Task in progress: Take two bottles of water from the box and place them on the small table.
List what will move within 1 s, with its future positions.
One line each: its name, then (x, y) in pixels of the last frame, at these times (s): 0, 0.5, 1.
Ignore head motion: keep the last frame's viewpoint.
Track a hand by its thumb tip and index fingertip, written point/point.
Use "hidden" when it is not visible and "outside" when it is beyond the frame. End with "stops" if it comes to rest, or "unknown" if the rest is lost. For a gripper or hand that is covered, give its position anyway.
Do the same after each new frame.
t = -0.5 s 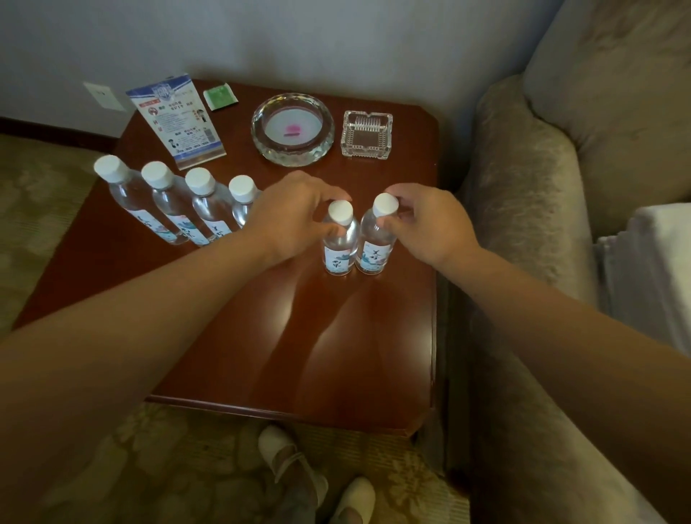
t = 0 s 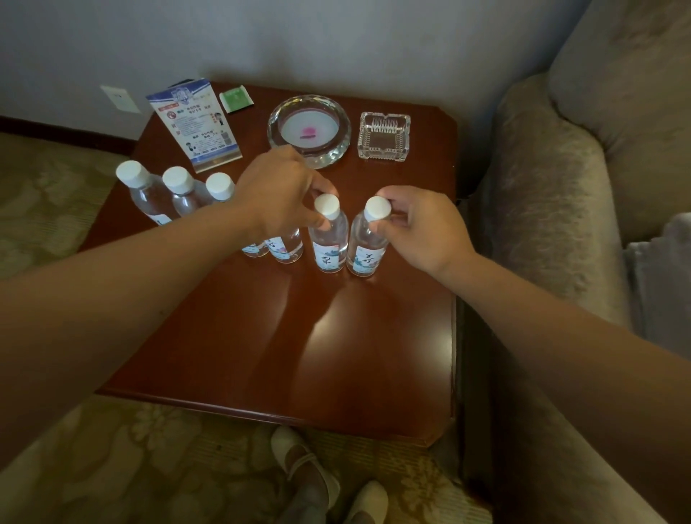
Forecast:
clear water bottle with white cap: (329, 236) (315, 232) (314, 234)
clear water bottle with white cap: (368, 240) (352, 235) (351, 241)
left hand: (328, 220)/(338, 188) (311, 218)/(318, 184) (310, 215)/(316, 180)
right hand: (373, 223)/(372, 211) (354, 222)/(351, 207) (352, 224)/(353, 209)

